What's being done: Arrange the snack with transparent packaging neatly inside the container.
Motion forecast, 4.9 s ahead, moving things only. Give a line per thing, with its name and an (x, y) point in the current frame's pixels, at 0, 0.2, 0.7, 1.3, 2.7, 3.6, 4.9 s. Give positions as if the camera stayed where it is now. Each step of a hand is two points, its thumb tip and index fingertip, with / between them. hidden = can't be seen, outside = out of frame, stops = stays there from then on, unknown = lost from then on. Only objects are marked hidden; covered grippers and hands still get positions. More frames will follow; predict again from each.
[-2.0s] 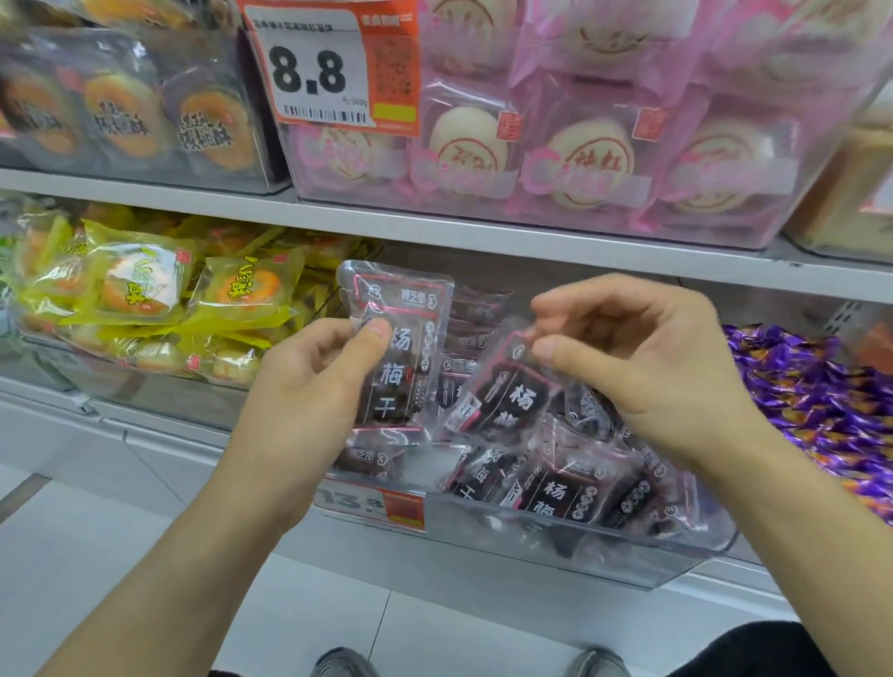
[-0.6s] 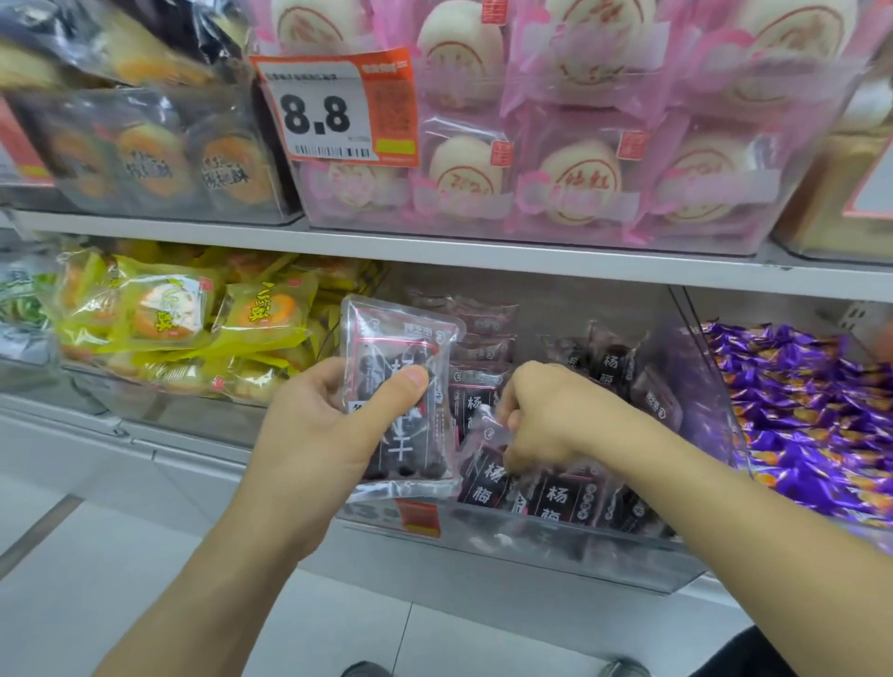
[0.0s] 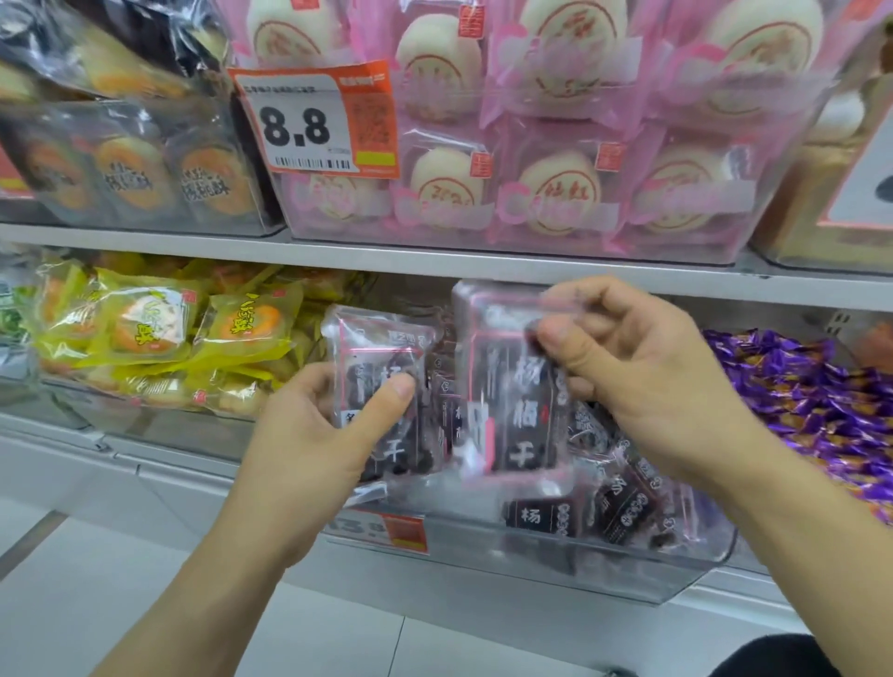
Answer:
stack of clear dried bayberry packets: (380, 398) (405, 424) (430, 426) (425, 435) hidden hidden hidden
clear dried bayberry packet: (384, 405) (410, 431) hidden hidden hidden hidden hidden
clear dried bayberry packet: (513, 391) (487, 417) (443, 451) (431, 445) (465, 462) (462, 471) (460, 486)
left hand: (408, 376)/(393, 374) (400, 335)/(453, 372) (471, 380)/(480, 376) (440, 373)/(452, 352) (433, 466)/(393, 405) (473, 467)/(451, 397) (451, 477)/(456, 414)
right hand: (552, 339)/(539, 312) (498, 355)/(504, 335) (495, 353)/(488, 339) (420, 466)/(447, 301) (443, 471)/(462, 390) (500, 401)/(503, 379) (465, 420)/(471, 393)

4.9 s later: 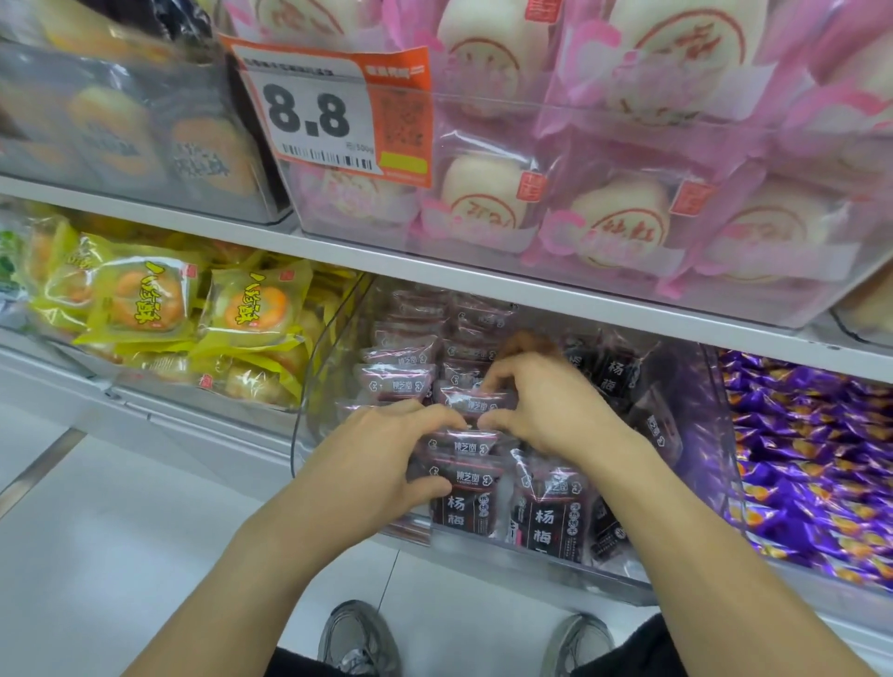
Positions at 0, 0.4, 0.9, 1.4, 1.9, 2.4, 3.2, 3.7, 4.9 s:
clear dried bayberry packet: (465, 491) (467, 491) (469, 465) (469, 465) hidden hidden hidden hidden hidden
clear dried bayberry packet: (550, 514) (550, 514) (550, 514) (547, 494) (509, 477) (463, 472) (461, 484) (455, 498) hidden
clear dried bayberry packet: hidden hidden hidden hidden (547, 524) (547, 524) (545, 492) (528, 461) (457, 487)
left hand: (457, 485)/(466, 420) (470, 480)/(466, 409) (470, 450)/(465, 392) (468, 452)/(462, 372) (479, 463)/(482, 387) (457, 449)/(456, 435) (454, 476)/(457, 440) (461, 467)/(455, 441) (450, 496)/(465, 447)
right hand: (474, 419)/(482, 389) (473, 423)/(481, 371) (483, 392)/(485, 355) (544, 518)/(530, 447) (520, 494)/(526, 446) (464, 475)/(488, 448) (562, 508)/(535, 430) (535, 470)/(528, 428) (455, 518)/(495, 481)

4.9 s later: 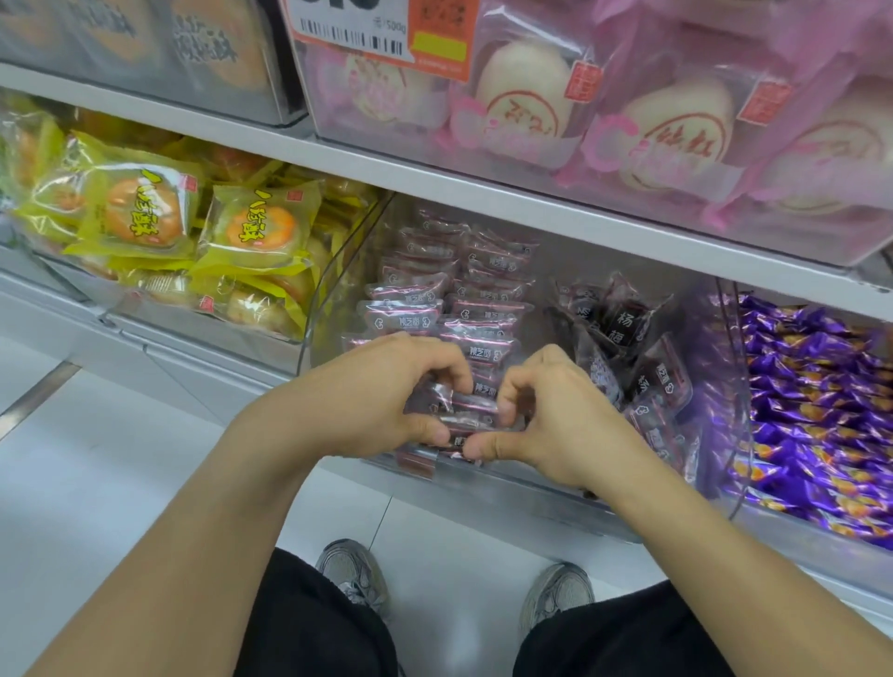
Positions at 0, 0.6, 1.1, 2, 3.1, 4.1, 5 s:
clear dried bayberry packet: (465, 423) (443, 421) (442, 413) (465, 440) (465, 440) hidden hidden
clear dried bayberry packet: hidden hidden hidden hidden (611, 375) (495, 389) (450, 383)
left hand: (456, 433)/(473, 386) (448, 423)/(457, 364) (438, 421)/(425, 321) (518, 407)/(480, 315) (501, 449)/(491, 324) (548, 384)/(534, 380) (477, 339)/(480, 371)
right hand: (460, 454)/(502, 421) (445, 438)/(500, 352) (436, 436)/(492, 316) (488, 320)/(500, 307) (646, 375)/(603, 328) (550, 404)/(543, 386) (564, 342)/(560, 282)

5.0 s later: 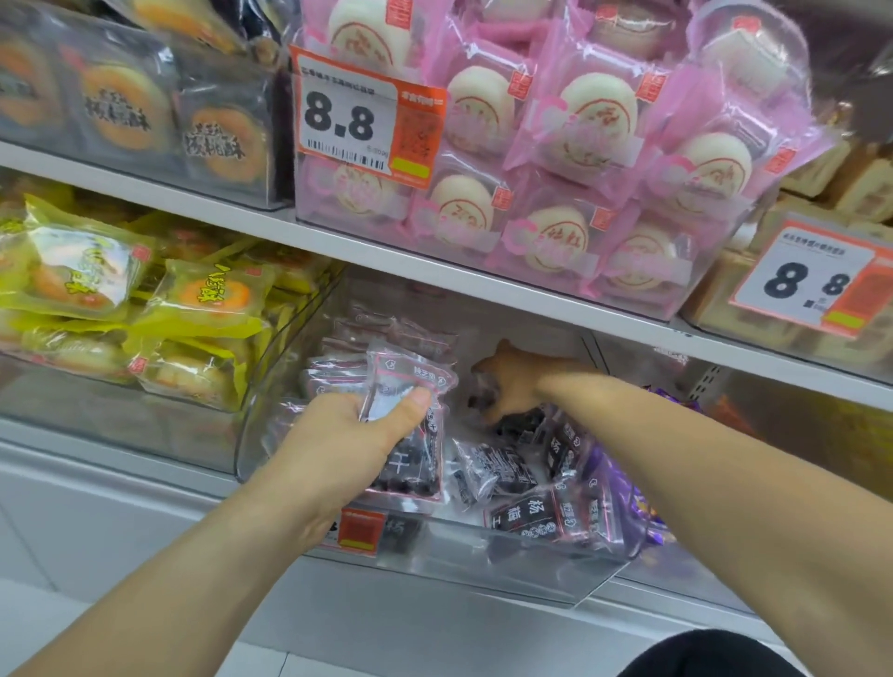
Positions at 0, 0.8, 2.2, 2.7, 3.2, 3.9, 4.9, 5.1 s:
clear dried bayberry packet: (406, 426) (403, 409) (489, 418) (505, 447) hidden hidden hidden hidden
clear dried bayberry packet: (491, 398) (529, 421) (560, 467) (542, 456) (527, 468) (409, 412) (456, 412) (453, 413)
clear dried bayberry packet: hidden hidden hidden hidden hidden (499, 417) (533, 450) (524, 455)
left hand: (434, 376)/(429, 419) (420, 367)/(401, 396) (514, 382)/(529, 406) (581, 477)/(546, 415) (591, 461)/(561, 426) (457, 378)/(425, 398) (509, 382)/(485, 404) (522, 384)/(554, 409)
right hand: (485, 418)/(475, 369) (549, 435)/(546, 414) (618, 372)/(588, 406) (614, 372)/(570, 390) (544, 457)/(535, 402) (474, 422)/(487, 388) (570, 457)/(518, 420) (538, 445)/(512, 420)

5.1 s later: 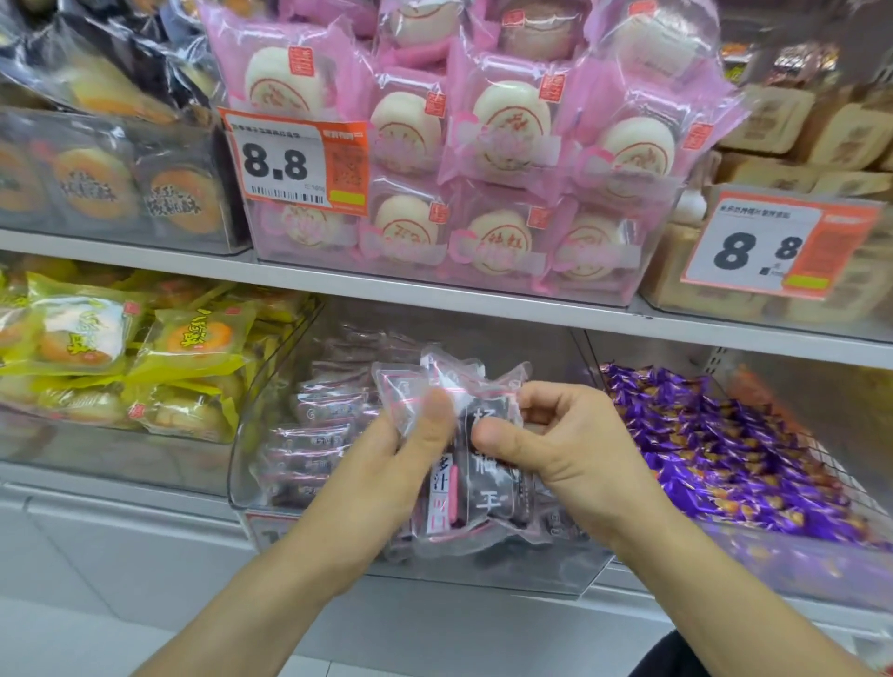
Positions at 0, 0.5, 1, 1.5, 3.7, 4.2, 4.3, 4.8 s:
clear dried bayberry packet: (477, 458) (463, 465) (456, 446) (486, 369) (458, 391) (451, 395) stops
left hand: (460, 392)/(507, 409) (482, 432)/(504, 406) (438, 393)/(444, 387) (432, 489)/(408, 403) unknown
right hand: (475, 449)/(480, 422) (477, 425)/(448, 423) (456, 463)/(445, 373) (468, 377)/(485, 362) (492, 338)/(487, 333) (472, 341)/(472, 335) (470, 358)/(469, 347) (478, 349)/(477, 340)

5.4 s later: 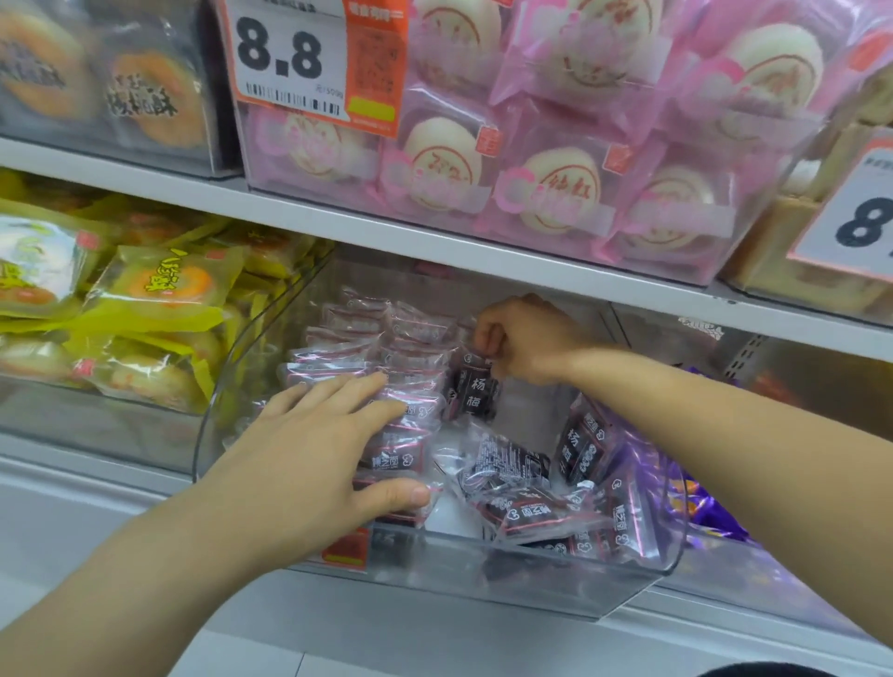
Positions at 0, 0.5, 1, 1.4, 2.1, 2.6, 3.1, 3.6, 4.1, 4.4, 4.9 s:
clear dried bayberry packet: (505, 461) (505, 461) (499, 456) (496, 386) (494, 437) (396, 440) (403, 430) (460, 407) (416, 433) hidden hidden
clear dried bayberry packet: hidden hidden hidden hidden hidden (488, 471) (512, 412) (529, 433) (478, 446) (502, 464) (563, 353)
left hand: (427, 492)/(421, 387) (431, 497)/(417, 393) (442, 493)/(417, 386) (512, 431)/(478, 362) (483, 384)/(436, 343) (410, 436)/(407, 426) (439, 417)/(417, 406) (511, 411)/(500, 410) (455, 377)/(485, 380) (489, 382)/(510, 421) (481, 484)/(435, 410)
right hand: (500, 373)/(481, 351) (490, 367)/(483, 338) (500, 460)/(487, 422) (522, 397)/(527, 382) (546, 435)/(498, 363) (484, 452)/(476, 427) (505, 430)/(525, 390) (507, 402)/(511, 379) (486, 511)/(523, 357) (526, 526)/(529, 456) (566, 401)/(577, 333)

